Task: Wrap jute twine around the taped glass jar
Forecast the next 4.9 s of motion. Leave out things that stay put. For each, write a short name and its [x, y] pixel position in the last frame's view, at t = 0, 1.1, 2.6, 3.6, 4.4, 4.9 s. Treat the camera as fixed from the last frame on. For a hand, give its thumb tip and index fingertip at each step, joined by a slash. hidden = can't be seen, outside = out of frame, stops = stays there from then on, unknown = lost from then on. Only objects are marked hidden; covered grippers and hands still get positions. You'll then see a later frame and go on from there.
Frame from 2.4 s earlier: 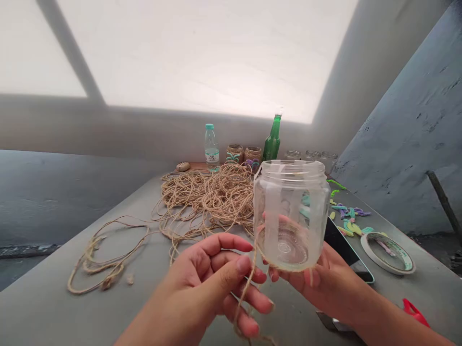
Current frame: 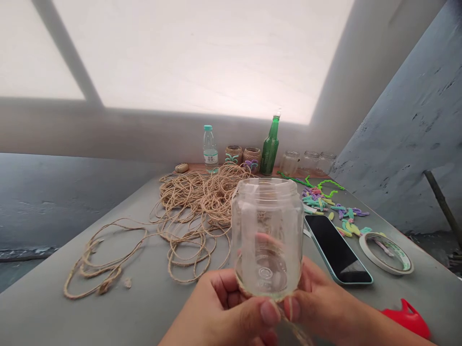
taped clear glass jar: [267, 238] [261, 237] [245, 232] [244, 233] [246, 236] [243, 228]
jute twine strand: [280, 306] [268, 307] [265, 278] [264, 279] [264, 289] [259, 271]
left hand: [284, 306]/[278, 302] [274, 295]/[259, 239] [260, 280]/[255, 238] [238, 252]/[268, 255] [229, 251]/[260, 245] [247, 255]/[238, 231]
right hand: [286, 317]/[244, 245] outside/[248, 244] [266, 277]/[274, 279] [270, 276]/[274, 288] [276, 270]/[259, 232] [268, 264]/[260, 228]

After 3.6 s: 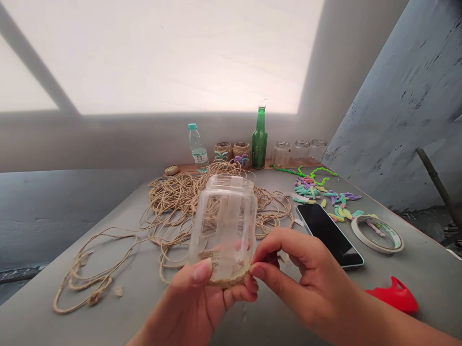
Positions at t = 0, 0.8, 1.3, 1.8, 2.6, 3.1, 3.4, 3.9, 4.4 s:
taped clear glass jar: [224, 231] [227, 234] [227, 225] [218, 218] [233, 234] [240, 223] [233, 227] [224, 225] [234, 234]
jute twine strand: [245, 275] [245, 286] [245, 267] [239, 258] [238, 288] [236, 267] [237, 275] [236, 272] [240, 290]
left hand: [218, 251]/[250, 251] [207, 251]/[243, 241] [229, 253]/[225, 228] [211, 242]/[238, 238] [204, 249]/[246, 241] [205, 240]/[239, 234] [226, 245]/[233, 227] [205, 240]/[235, 228] [201, 242]/[238, 227]
right hand: [253, 271]/[257, 283] [255, 266]/[243, 228] [250, 259]/[247, 223] [254, 257]/[256, 264] [250, 291]/[236, 231] [253, 279]/[245, 225] [246, 291]/[243, 222] [252, 270]/[249, 227] [249, 293]/[234, 235]

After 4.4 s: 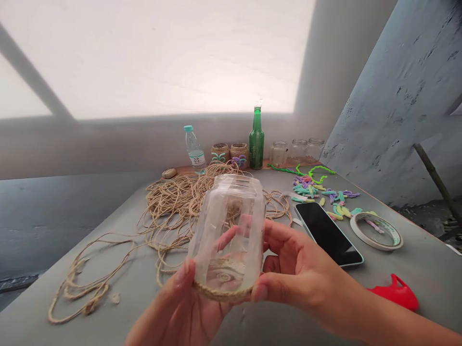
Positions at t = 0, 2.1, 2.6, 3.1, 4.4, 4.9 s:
taped clear glass jar: [229, 237] hidden hidden hidden [246, 207] [247, 213]
jute twine strand: [235, 295] [203, 257] [136, 230] hidden [264, 234] [263, 252]
right hand: [244, 299]/[229, 238] [215, 240]/[205, 227] [233, 198]/[232, 189] [258, 203]/[251, 201] [284, 222]/[287, 249] [273, 246]/[274, 271]

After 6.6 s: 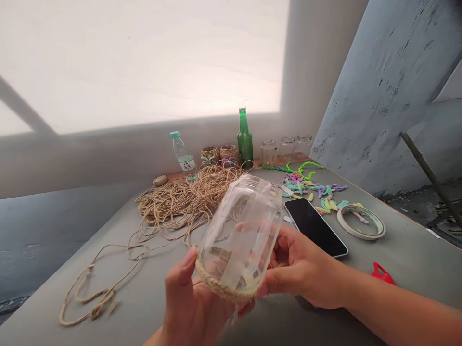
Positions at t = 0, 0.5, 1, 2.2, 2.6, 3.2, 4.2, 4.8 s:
taped clear glass jar: [240, 236] [240, 222] [239, 218] [233, 214] [228, 219] [219, 224] [235, 227] [227, 222]
jute twine strand: [232, 294] [236, 275] [242, 264] [242, 255] [239, 260] [235, 267] [235, 276] [241, 265]
left hand: [206, 244]/[255, 242] [206, 231]/[238, 233] [228, 249]/[238, 225] [217, 235]/[240, 220] [224, 252]/[243, 225] [217, 252]/[244, 234] [210, 243]/[239, 221] [225, 251]/[229, 226]
right hand: [250, 296]/[234, 236] [254, 269]/[245, 220] [247, 265]/[247, 223] [251, 245]/[251, 224] [249, 250]/[250, 225] [248, 257]/[248, 230] [243, 272]/[237, 239] [247, 263]/[248, 225]

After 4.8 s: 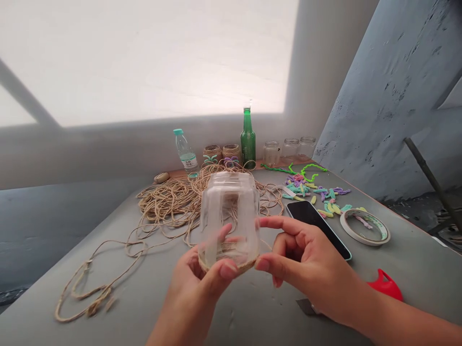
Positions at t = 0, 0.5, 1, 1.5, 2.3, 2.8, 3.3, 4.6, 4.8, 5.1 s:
taped clear glass jar: [230, 222] [234, 228] [241, 224] [236, 225] [241, 225] [233, 231] [229, 228] [232, 223] [230, 224] [226, 232]
jute twine strand: [244, 267] [242, 277] [243, 272] [252, 268] [242, 274] [258, 268] [242, 274] [247, 265] [246, 269] [245, 280]
left hand: [229, 252]/[231, 226] [219, 247]/[246, 233] [212, 232]/[244, 224] [247, 253]/[235, 225] [223, 245]/[263, 242] [243, 253]/[236, 229] [224, 245]/[239, 233] [250, 245]/[235, 227] [238, 247]/[233, 225] [228, 256]/[228, 225]
right hand: [251, 265]/[251, 225] [252, 268]/[251, 223] [254, 270]/[249, 232] [250, 270]/[253, 225] [252, 281]/[248, 246] [246, 275]/[252, 225] [254, 266]/[255, 230] [252, 261]/[250, 224] [254, 260]/[252, 224] [255, 262]/[252, 230]

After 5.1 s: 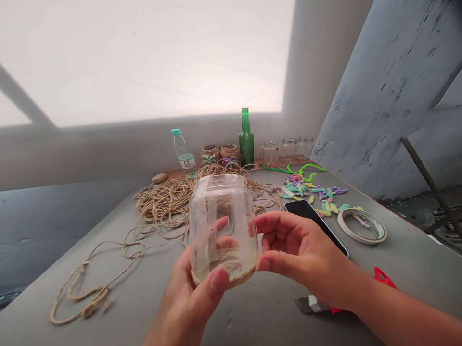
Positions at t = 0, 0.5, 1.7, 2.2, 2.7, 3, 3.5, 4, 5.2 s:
taped clear glass jar: [223, 231] [233, 228] [229, 230] [235, 221] [230, 219] [230, 223] [224, 221] [222, 220] [234, 231]
jute twine strand: [242, 279] [237, 281] [240, 282] [241, 268] [242, 263] [243, 266] [241, 262] [233, 265] [238, 283]
left hand: [224, 255]/[225, 224] [219, 246]/[234, 223] [225, 255]/[248, 231] [214, 238]/[235, 227] [229, 243]/[241, 236] [239, 258]/[242, 229] [227, 250]/[233, 234] [222, 245]/[244, 240] [215, 257]/[255, 248]
right hand: [251, 260]/[249, 229] [251, 272]/[233, 223] [252, 267]/[241, 222] [253, 255]/[247, 212] [251, 255]/[249, 210] [252, 253]/[249, 214] [254, 253]/[251, 213] [253, 262]/[256, 215] [265, 247]/[240, 215]

